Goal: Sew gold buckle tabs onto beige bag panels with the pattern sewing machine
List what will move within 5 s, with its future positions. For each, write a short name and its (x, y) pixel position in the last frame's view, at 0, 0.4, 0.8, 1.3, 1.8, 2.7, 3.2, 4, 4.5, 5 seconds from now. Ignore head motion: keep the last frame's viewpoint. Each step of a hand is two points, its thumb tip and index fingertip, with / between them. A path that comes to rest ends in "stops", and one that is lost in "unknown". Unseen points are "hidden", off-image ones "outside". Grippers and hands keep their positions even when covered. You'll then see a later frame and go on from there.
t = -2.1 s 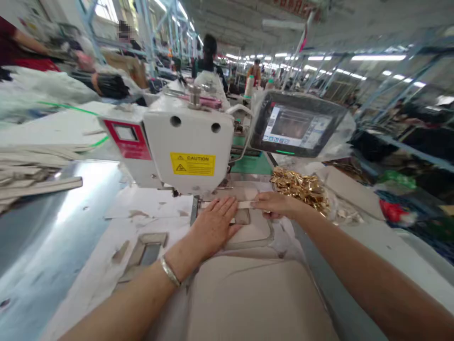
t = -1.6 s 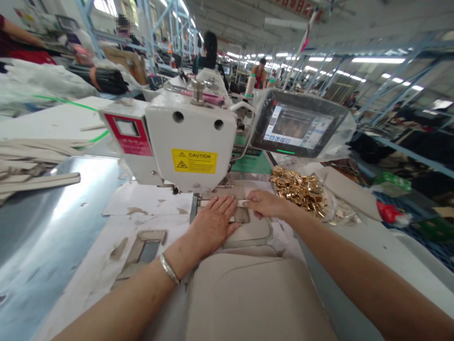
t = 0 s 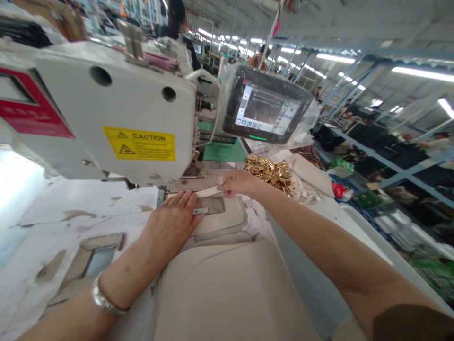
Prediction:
beige bag panel: (211, 205) (211, 205) (211, 205) (211, 205) (211, 205) (211, 205) (211, 205) (152, 214) (169, 204) (198, 201)
beige tab with gold buckle: (203, 193) (202, 193) (202, 193) (202, 194) (190, 195) (200, 195) (196, 196) (147, 199) (164, 192) (191, 191)
left hand: (198, 213)/(195, 196) (197, 213)/(196, 197) (197, 214)/(195, 197) (197, 213)/(194, 196) (205, 209)/(216, 200) (184, 216)/(182, 200) (181, 217)/(177, 206) (134, 222)/(113, 218) (147, 215)/(134, 205) (153, 216)/(155, 215)
right hand: (218, 189)/(224, 189) (219, 190)/(223, 187) (219, 191)/(225, 187) (216, 192)/(226, 189) (217, 198)/(224, 197) (223, 196)/(224, 198) (220, 195)/(223, 196) (177, 202)/(180, 203) (190, 193)/(191, 196) (215, 191)/(216, 192)

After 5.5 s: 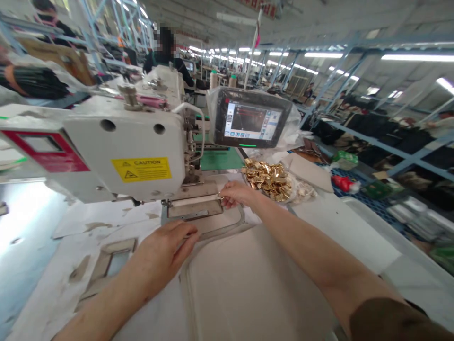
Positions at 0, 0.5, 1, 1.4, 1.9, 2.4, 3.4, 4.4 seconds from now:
beige bag panel: (204, 208) (236, 199) (403, 336) hidden hidden hidden hidden hidden
beige tab with gold buckle: (196, 200) (236, 195) hidden hidden hidden hidden hidden hidden
beige bag panel: (252, 289) (265, 295) (266, 302) (280, 266) (222, 206) (204, 211) (204, 214) (206, 211)
left hand: (198, 235)/(199, 237) (231, 252)/(234, 248) (232, 252)/(233, 257) (219, 246)/(223, 226) (212, 264)/(205, 237) (201, 269)/(188, 243) (204, 267)/(203, 243) (199, 263)/(205, 245)
right hand: (221, 196)/(222, 196) (255, 188)/(258, 189) (386, 246)/(392, 243) (290, 227)/(281, 222) (242, 188)/(239, 188) (226, 189)/(226, 191) (243, 243)/(235, 222) (231, 201)/(227, 190)

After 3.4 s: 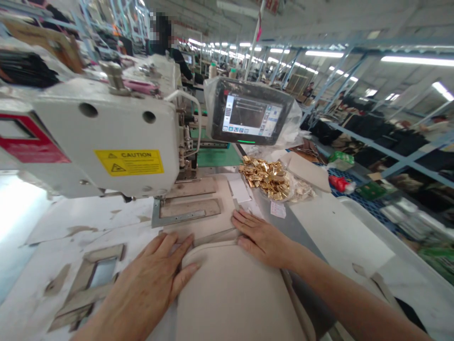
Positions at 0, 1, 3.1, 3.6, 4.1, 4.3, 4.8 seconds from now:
beige tab strip: hidden hidden hidden outside (191, 203) (203, 196) (212, 206)
gold buckle: hidden hidden hidden (251, 186) (242, 186) (229, 192) (223, 205)
right hand: (239, 242)/(231, 220) (228, 199)/(224, 187) unknown

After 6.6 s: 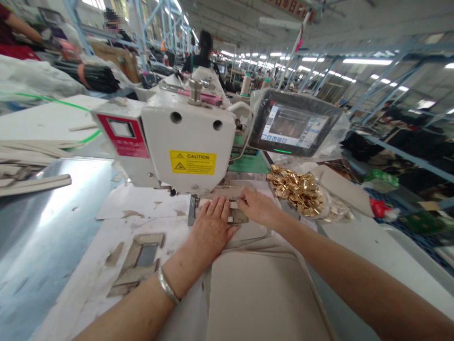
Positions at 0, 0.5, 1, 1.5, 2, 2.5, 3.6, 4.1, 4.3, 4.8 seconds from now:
beige tab strip: (227, 204) (228, 206) (224, 203) (228, 202) (228, 182) (248, 167) (220, 209) (218, 211) (217, 211) (223, 204)
gold buckle: (243, 202) (247, 204) (240, 200) (247, 202) (256, 186) (264, 184) hidden hidden hidden (246, 208)
left hand: (235, 225)/(228, 202) (236, 228)/(229, 204) (233, 225)/(223, 202) (231, 223)/(223, 204) (231, 214)/(228, 218) (236, 218)/(236, 216) (252, 242)/(247, 240) unknown
right hand: (240, 201)/(242, 200) (244, 209)/(245, 207) (235, 203)/(239, 201) (241, 204)/(245, 203) (250, 184)/(257, 186) (260, 181)/(269, 187) unknown

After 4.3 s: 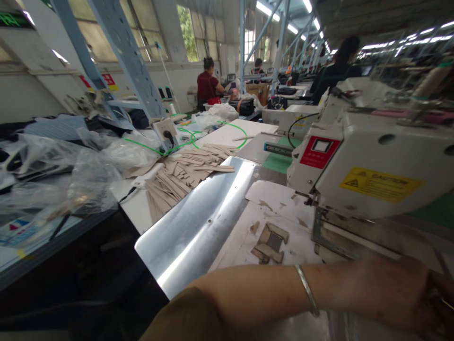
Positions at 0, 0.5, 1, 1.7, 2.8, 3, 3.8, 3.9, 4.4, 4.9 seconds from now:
beige tab strip: (362, 242) (368, 237) (368, 238) (364, 237) (371, 240) (372, 239) (374, 241) (375, 241) (371, 239) (369, 239)
gold buckle: hidden (420, 265) (404, 250) (406, 250) (410, 254) (413, 256) (424, 263) (425, 262) (415, 260) (415, 259)
left hand: (431, 312)/(422, 319) (395, 278)/(403, 257) (372, 263)/(371, 235) (369, 267)/(358, 234) (366, 263)/(362, 238) (368, 263)/(364, 238) (370, 264)/(364, 238) (371, 264)/(365, 239) (372, 264)/(376, 247) (379, 267)/(374, 246)

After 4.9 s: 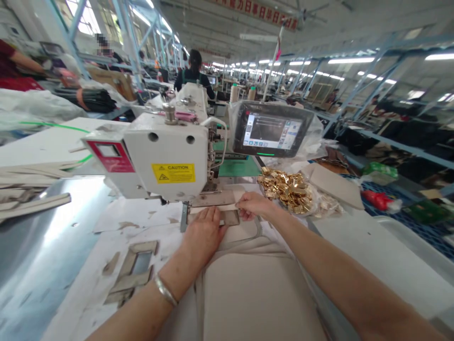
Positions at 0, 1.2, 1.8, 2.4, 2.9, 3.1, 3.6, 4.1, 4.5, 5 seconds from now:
beige bag panel: (227, 217) (206, 221) (178, 219) (208, 215) (223, 213) (222, 213) (255, 210) outside outside hidden
beige tab strip: (218, 207) (199, 210) (172, 208) (201, 205) (216, 203) (214, 203) (252, 202) hidden hidden hidden
gold buckle: (238, 206) (222, 207) (196, 206) (224, 203) (239, 202) (237, 203) (272, 200) hidden hidden hidden
beige bag panel: (257, 298) (257, 298) (257, 298) (257, 298) (257, 298) (257, 298) (269, 313) (269, 316) (300, 287) (241, 213)
left hand: (223, 225)/(219, 211) (194, 227)/(182, 219) (168, 227)/(155, 218) (183, 222)/(179, 215) (212, 236)/(212, 238) (233, 261)/(233, 248) (231, 274)/(235, 279) (241, 258)/(233, 264) (237, 254)/(236, 242) (230, 267)/(228, 246)
right hand: (236, 207)/(239, 208) (221, 210)/(224, 212) (196, 210)/(197, 212) (224, 204)/(224, 205) (237, 203)/(238, 202) (236, 201)/(238, 201) (271, 201)/(273, 203) (398, 277)/(392, 261) (322, 241)/(322, 247) (270, 195)/(269, 197)

